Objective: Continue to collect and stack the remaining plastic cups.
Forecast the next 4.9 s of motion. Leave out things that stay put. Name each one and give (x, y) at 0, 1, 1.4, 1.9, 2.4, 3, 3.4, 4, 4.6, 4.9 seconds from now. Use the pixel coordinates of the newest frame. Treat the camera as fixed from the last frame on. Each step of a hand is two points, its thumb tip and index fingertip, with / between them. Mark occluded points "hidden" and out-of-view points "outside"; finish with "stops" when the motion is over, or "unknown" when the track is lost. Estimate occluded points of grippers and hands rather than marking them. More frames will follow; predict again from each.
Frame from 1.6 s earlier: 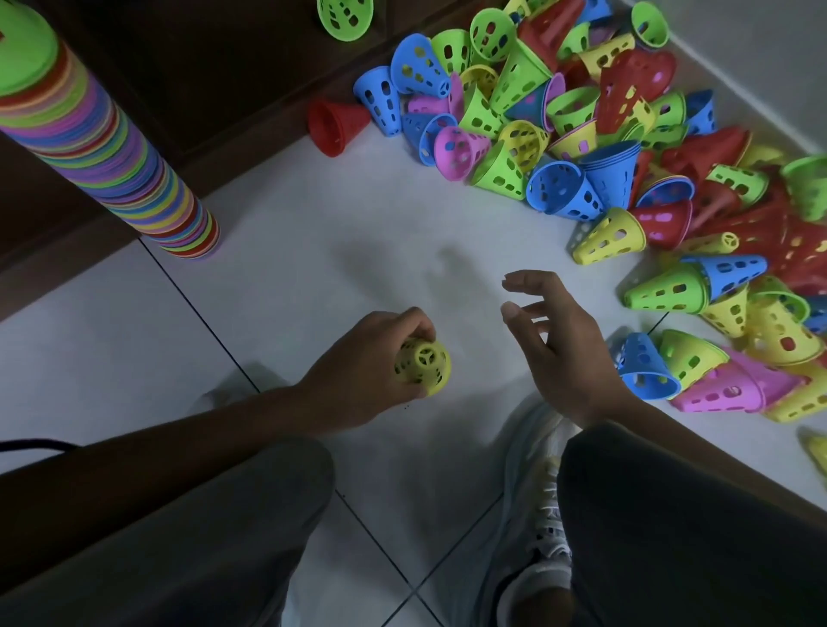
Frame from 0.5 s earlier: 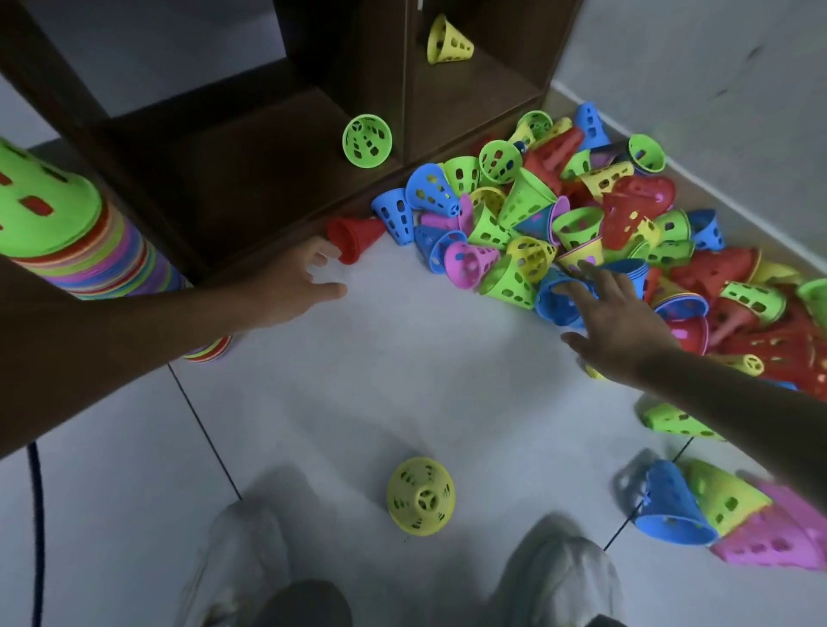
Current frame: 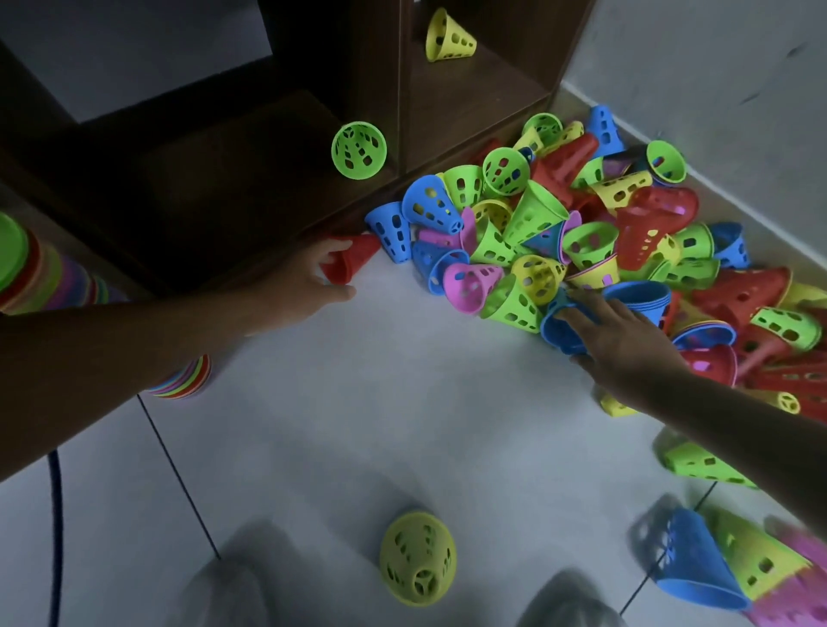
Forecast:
red perforated cup: (349, 257) (413, 366) (412, 547) (429, 617) outside outside outside hidden hidden hidden
blue perforated cup: hidden (566, 435) (549, 532) (548, 604) (507, 625) outside (442, 619) (426, 587) outside hidden
blue perforated cup: (563, 326) (556, 370) (550, 443) (566, 496) (516, 504) (505, 520) (529, 508) (558, 528) (452, 616) (434, 616)
nested stack of blue cups: (640, 303) (640, 303) (640, 303) (640, 303) (640, 303) (640, 303) (640, 303) (640, 303) (640, 303) (590, 407)
left hand: (356, 289)/(350, 238) (413, 418)/(401, 338) (405, 604)/(402, 474) outside/(424, 512) outside/(451, 481) outside/(499, 525) outside/(438, 512) (440, 619)/(430, 516) (455, 608)/(450, 504) outside/(445, 527)
right hand: (577, 366)/(566, 317) (543, 400)/(555, 347) (527, 480)/(551, 415) (550, 519)/(576, 472) (519, 526)/(528, 486) (509, 550)/(496, 511) (547, 531)/(526, 507) (608, 521)/(557, 534) (561, 499)/(534, 507) (584, 415)/(601, 361)

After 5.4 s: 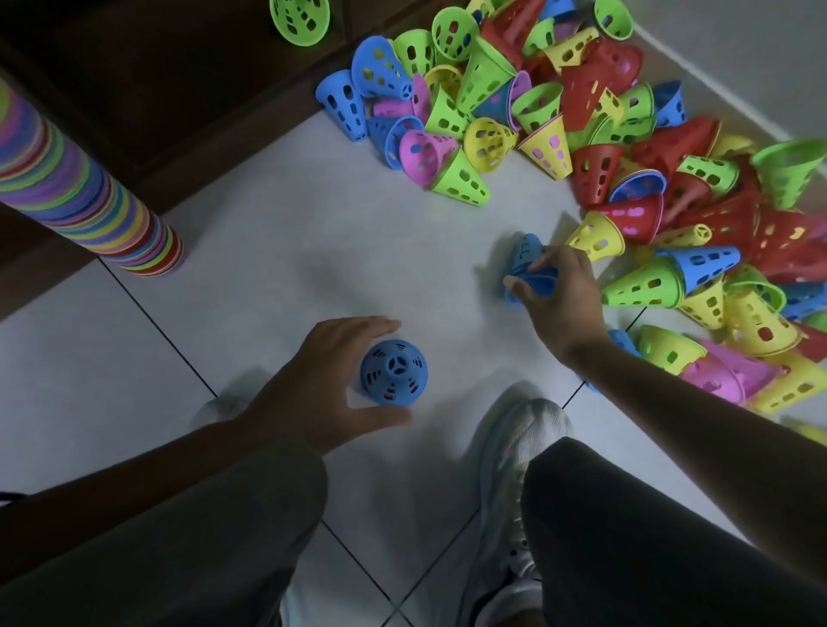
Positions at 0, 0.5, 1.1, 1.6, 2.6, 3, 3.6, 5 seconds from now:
nested stack of blue cups: (529, 270) (499, 283) (425, 270) (401, 349) (408, 375) (408, 375) (408, 375) hidden
yellow-green perforated cup: (669, 349) (669, 349) (669, 349) (669, 349) (657, 337) (602, 297) (462, 278) (422, 370)
blue perforated cup: (620, 345) (620, 345) (620, 345) (620, 345) (611, 361) (590, 330) (473, 342) (485, 304)
left hand: (412, 418)/(400, 326) (406, 362)/(404, 288) (430, 331)/(409, 257) (401, 405)/(397, 301) (422, 389)/(419, 297) (426, 351)/(426, 289) (432, 288)/(436, 256) (440, 398)/(439, 316)
right hand: (512, 282)/(533, 273) (501, 295)/(530, 287) (460, 301)/(472, 243) (504, 319)/(509, 299) (592, 354)/(649, 322) (562, 323)/(608, 312) (461, 356)/(467, 299) (507, 299)/(479, 297)

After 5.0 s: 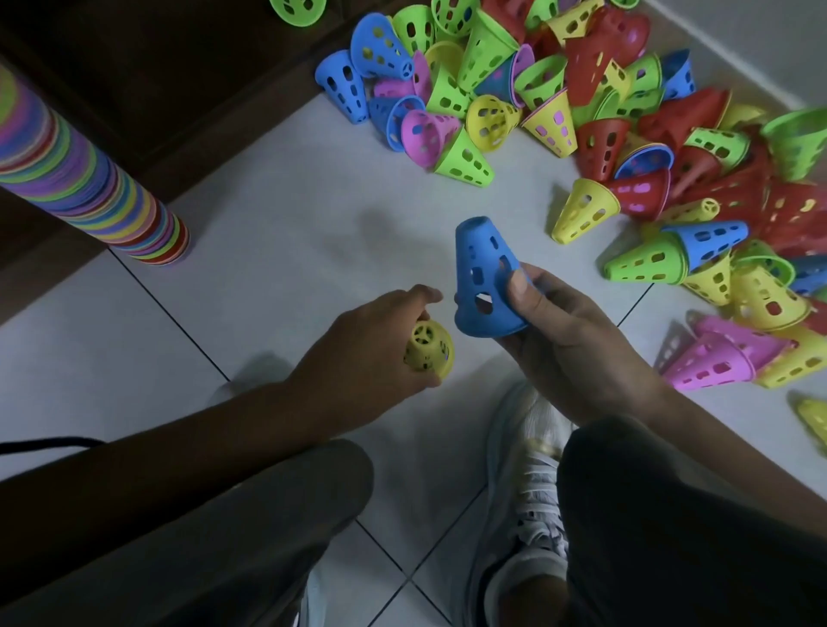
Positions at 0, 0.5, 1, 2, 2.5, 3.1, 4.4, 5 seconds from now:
yellow-green perforated cup: (428, 349) (415, 369) hidden hidden hidden hidden hidden hidden
blue perforated cup: (487, 281) (444, 305) (423, 352) (426, 364) stops
left hand: (446, 376)/(443, 296) (437, 308)/(443, 270) (433, 370)/(431, 320) unknown
right hand: (510, 275)/(483, 276) (461, 318)/(458, 256) (496, 289)/(494, 260) outside outside outside outside outside

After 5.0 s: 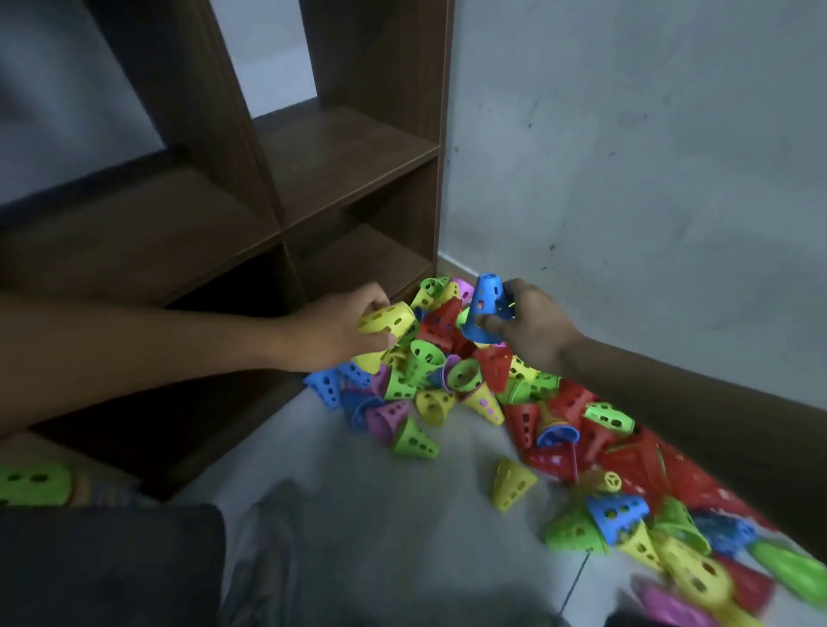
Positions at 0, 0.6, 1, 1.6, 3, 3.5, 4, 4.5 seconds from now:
yellow perforated cup: (385, 330) (306, 528) outside outside hidden hidden hidden hidden
blue perforated cup: (487, 309) (465, 476) (467, 579) (413, 616) (386, 552) stops
green perforated cup: (293, 339) (293, 339) (293, 339) (293, 339) (293, 339) (296, 339) (299, 335) (298, 358)
yellow perforated cup: (512, 483) (512, 483) (512, 483) (512, 483) (512, 483) (512, 483) (501, 488) (475, 457)
left hand: (397, 339)/(391, 320) (329, 566)/(330, 506) outside outside (289, 422)/(287, 393) (308, 364)/(298, 316) (308, 355)/(286, 325) (312, 396)/(284, 364)
right hand: (478, 314)/(495, 300) (450, 506)/(477, 472) outside/(473, 578) outside/(422, 616) (360, 587)/(388, 526) (489, 506)/(501, 460) (493, 510)/(502, 475) (453, 515)/(475, 445)

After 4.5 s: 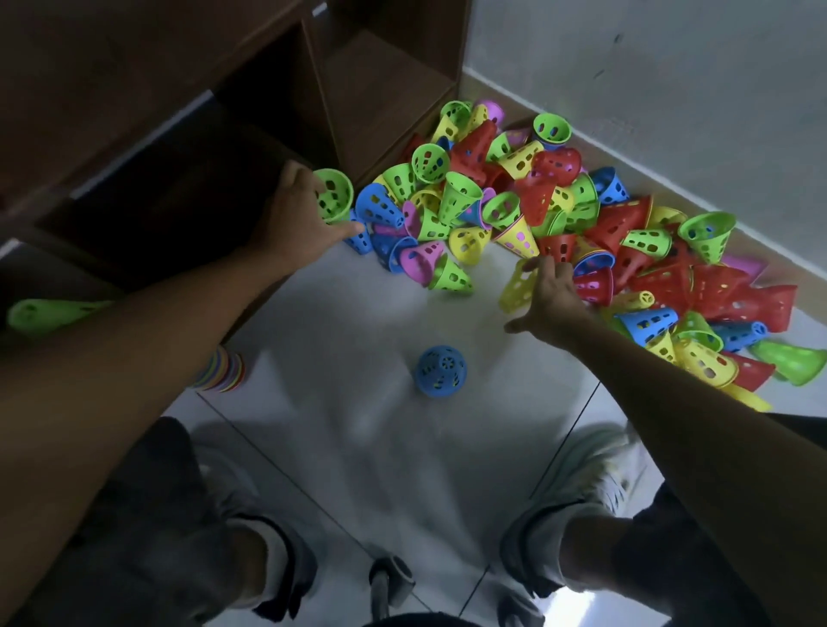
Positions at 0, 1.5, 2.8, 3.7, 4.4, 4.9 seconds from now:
green perforated cup: (331, 194) (441, 373) hidden hidden hidden hidden
yellow perforated cup: (521, 286) (490, 332) (441, 373) stops
green perforated cup: (450, 275) (450, 275) (450, 275) (421, 316) (398, 310) (458, 350)
pink perforated cup: (421, 261) (421, 261) (427, 251) (405, 269) (378, 287) (439, 311)
green perforated cup: (612, 342) (612, 342) (602, 340) (560, 359) (516, 334) (513, 339)
blue perforated cup: (647, 324) (647, 324) (646, 319) (586, 332) (537, 301) (536, 302)
left hand: (359, 230)/(320, 197) (441, 400)/(435, 354) (448, 296)/(455, 254) (422, 336)/(422, 297) (414, 319)/(391, 318) (468, 351)/(444, 358)
right hand: (506, 334)/(525, 272) (498, 337)/(496, 318) (603, 338)/(637, 304) (553, 350)/(573, 324) (508, 317)/(528, 293) (494, 324)/(525, 292)

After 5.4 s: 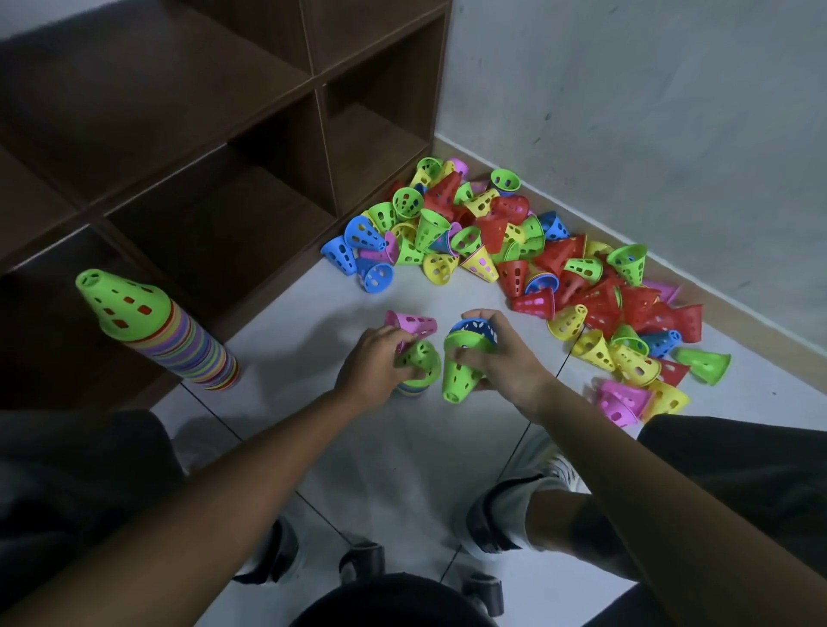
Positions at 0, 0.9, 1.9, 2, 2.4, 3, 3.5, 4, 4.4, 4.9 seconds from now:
pink perforated cup: (411, 324) (425, 313) hidden hidden hidden hidden hidden hidden hidden hidden
green perforated cup: (463, 366) (482, 358) (488, 326) (485, 326) (472, 316) (419, 362) (414, 365) hidden hidden hidden
blue perforated cup: (474, 331) (489, 320) (511, 302) (509, 303) (509, 326) (499, 328) (439, 321) (415, 359) stops
left hand: (424, 374)/(415, 343) (436, 351)/(420, 312) (492, 366)/(473, 285) (495, 353)/(481, 288) (473, 317)/(469, 294) (434, 373)/(410, 355) (389, 378)/(372, 342) (385, 360)/(372, 339) (387, 309)/(378, 290) (378, 264)/(377, 221)
right hand: (451, 351)/(463, 320) (464, 342)/(476, 310) (491, 300)/(495, 291) (496, 297)/(493, 289) (523, 298)/(499, 299) (500, 312)/(523, 307) (415, 347)/(467, 276) (406, 379)/(417, 336) (443, 305)/(450, 297) (462, 268)/(476, 231)

